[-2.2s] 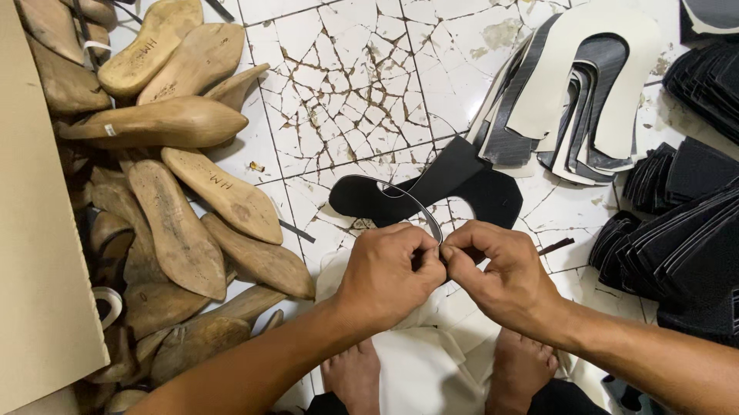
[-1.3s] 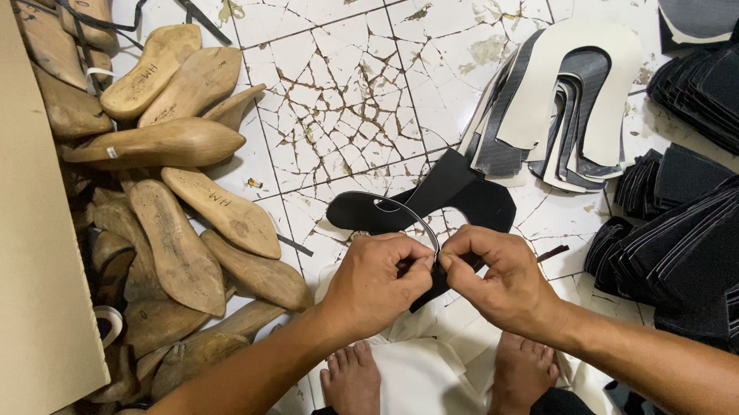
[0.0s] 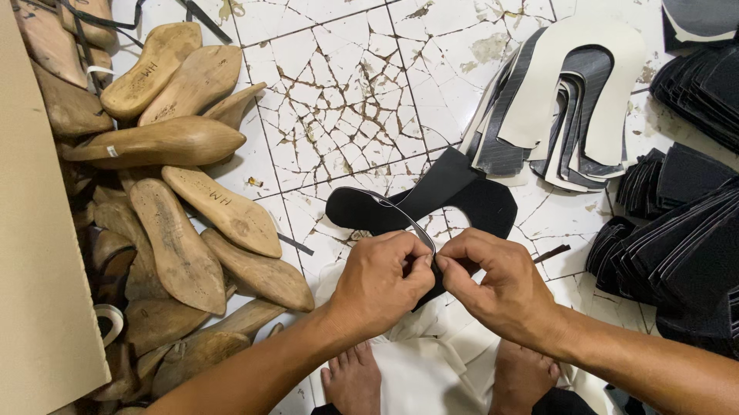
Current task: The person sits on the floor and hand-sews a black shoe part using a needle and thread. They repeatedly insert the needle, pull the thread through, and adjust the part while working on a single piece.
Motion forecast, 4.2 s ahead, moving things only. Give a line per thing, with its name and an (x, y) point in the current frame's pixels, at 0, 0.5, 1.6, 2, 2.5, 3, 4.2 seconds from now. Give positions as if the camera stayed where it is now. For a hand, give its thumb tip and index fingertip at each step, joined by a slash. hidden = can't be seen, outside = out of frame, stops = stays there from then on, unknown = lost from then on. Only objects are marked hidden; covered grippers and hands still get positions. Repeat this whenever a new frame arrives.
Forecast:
black curved leather shoe upper piece: (398, 211) (397, 212) (393, 215) (391, 217) (413, 222) (424, 230) (442, 305)
left hand: (428, 262)/(423, 265) (433, 262)/(429, 265) (438, 269)/(435, 271) (438, 277)/(432, 277) (427, 241)/(424, 236) (408, 214)/(413, 225) (433, 270)/(437, 260)
right hand: (443, 266)/(441, 264) (447, 266)/(445, 258) (449, 273)/(449, 264) (454, 275)/(455, 269) (460, 275)/(451, 257) (456, 274)/(450, 270) (460, 275)/(446, 281)

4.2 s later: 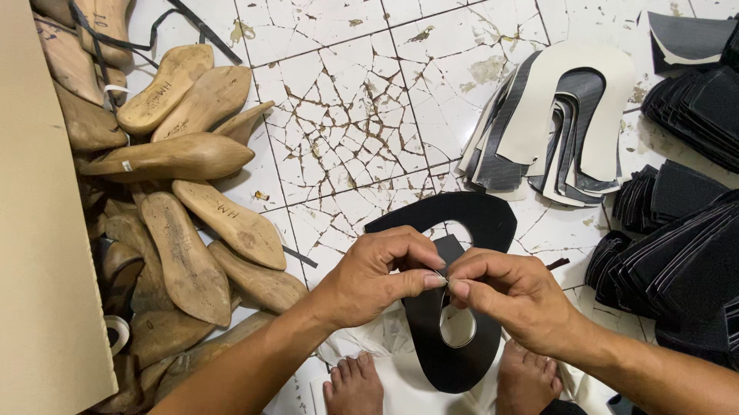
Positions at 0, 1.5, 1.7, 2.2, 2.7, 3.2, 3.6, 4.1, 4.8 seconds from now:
black curved leather shoe upper piece: (445, 317) (426, 318) (478, 305) (397, 222) (393, 231) (393, 231) (393, 230) (408, 225) (443, 200)
left hand: (436, 282)/(439, 272) (434, 274)/(435, 266) (429, 283)/(426, 275) (432, 280)/(431, 264) (430, 286)/(435, 279) (426, 294)/(439, 283) (424, 287)/(435, 279) (407, 259)/(413, 230) (410, 283)/(404, 252)
right hand: (462, 287)/(448, 293) (446, 300)/(441, 281) (462, 275)/(454, 261) (449, 280)/(438, 273) (446, 298)/(441, 287) (452, 301)/(440, 301) (448, 302)/(438, 291) (452, 279)/(450, 264) (498, 204)/(490, 199)

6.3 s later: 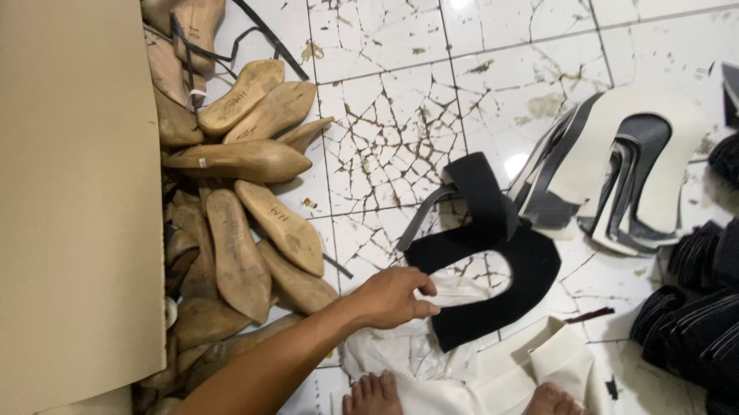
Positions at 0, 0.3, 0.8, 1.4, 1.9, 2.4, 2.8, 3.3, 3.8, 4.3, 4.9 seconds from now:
black curved leather shoe upper piece: (471, 202) (471, 202) (471, 202) (471, 202) (471, 199) (461, 207) (462, 215) (455, 215) (449, 215) (453, 218) (438, 222)
left hand: (433, 312)/(429, 295) (435, 311)/(430, 296) (421, 305)/(417, 288) (417, 283)/(416, 270) (431, 255)/(427, 223) (423, 243)/(417, 246) (454, 234)/(449, 224) (454, 238)/(455, 235) (451, 237)/(457, 228) (460, 273)/(463, 265) (457, 290)/(461, 276)
right hand: outside outside outside outside/(524, 406) (468, 236)/(464, 229) (470, 262)/(464, 251) (473, 259)/(476, 261) (484, 256)/(480, 243) (474, 277)/(470, 260) (488, 274)/(473, 277) (481, 291)/(469, 295)

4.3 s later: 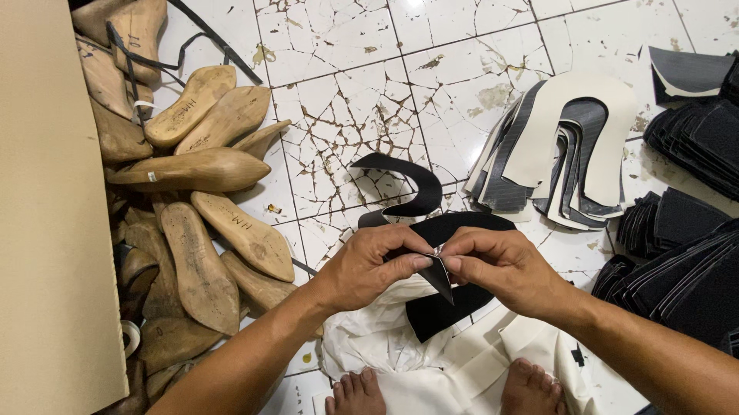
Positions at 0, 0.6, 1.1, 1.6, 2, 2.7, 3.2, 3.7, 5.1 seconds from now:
black curved leather shoe upper piece: (410, 210) (396, 215) stops
left hand: (425, 264)/(428, 256) (423, 281)/(426, 267) (426, 279)/(427, 269) (429, 280)/(427, 270) (429, 279)/(427, 270) (429, 280)/(427, 270) (430, 283)/(425, 275) stops
right hand: (453, 262)/(440, 267) (448, 280)/(437, 285) (450, 279)/(439, 284) (449, 280)/(438, 285) (450, 281)/(438, 285) (448, 283)/(438, 288) (447, 286)/(440, 290) stops

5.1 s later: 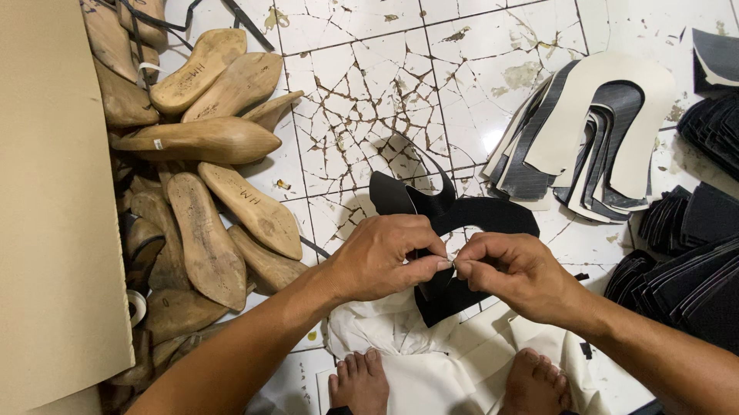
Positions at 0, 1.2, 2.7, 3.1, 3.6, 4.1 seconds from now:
black curved leather shoe upper piece: (413, 202) (421, 206) stops
left hand: (442, 268)/(436, 260) (448, 260)/(436, 251) (446, 269)/(442, 271) (446, 273)/(445, 278) (446, 280)/(440, 283) (445, 276)/(446, 277)
right hand: (464, 270)/(455, 276) (472, 263)/(470, 271) (461, 273)/(458, 275) (462, 278)/(462, 281) stops

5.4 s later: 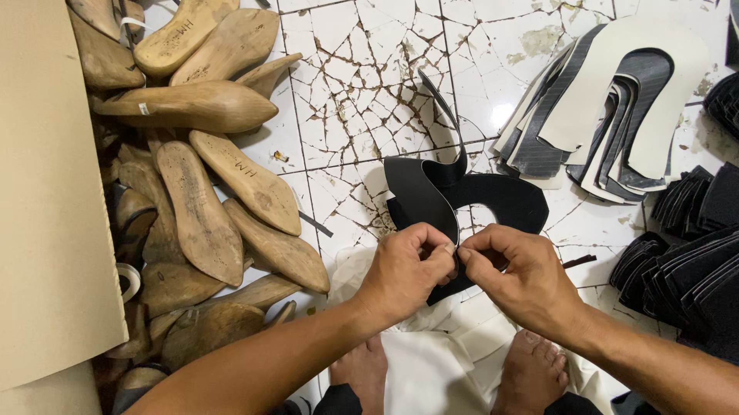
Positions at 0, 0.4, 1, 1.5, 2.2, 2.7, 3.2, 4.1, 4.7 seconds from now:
black curved leather shoe upper piece: (427, 187) (424, 186) (420, 191) (425, 188) (441, 192) (424, 182) (421, 195) (479, 239) (429, 201)
left hand: (451, 253)/(453, 256) (456, 255)/(454, 257) (461, 261)/(462, 263) (463, 264)/(453, 262) (468, 268)/(468, 236) (455, 228)/(450, 209) (445, 244)/(442, 228) (474, 283)/(457, 182) (453, 230)/(431, 176)
right hand: (467, 257)/(463, 257) (467, 257)/(468, 257) (482, 263)/(479, 267) (473, 267)/(473, 267) (496, 236)/(488, 239) (474, 246)/(466, 250) (473, 266)/(467, 257) (487, 204)/(475, 200) (485, 231)/(467, 237)

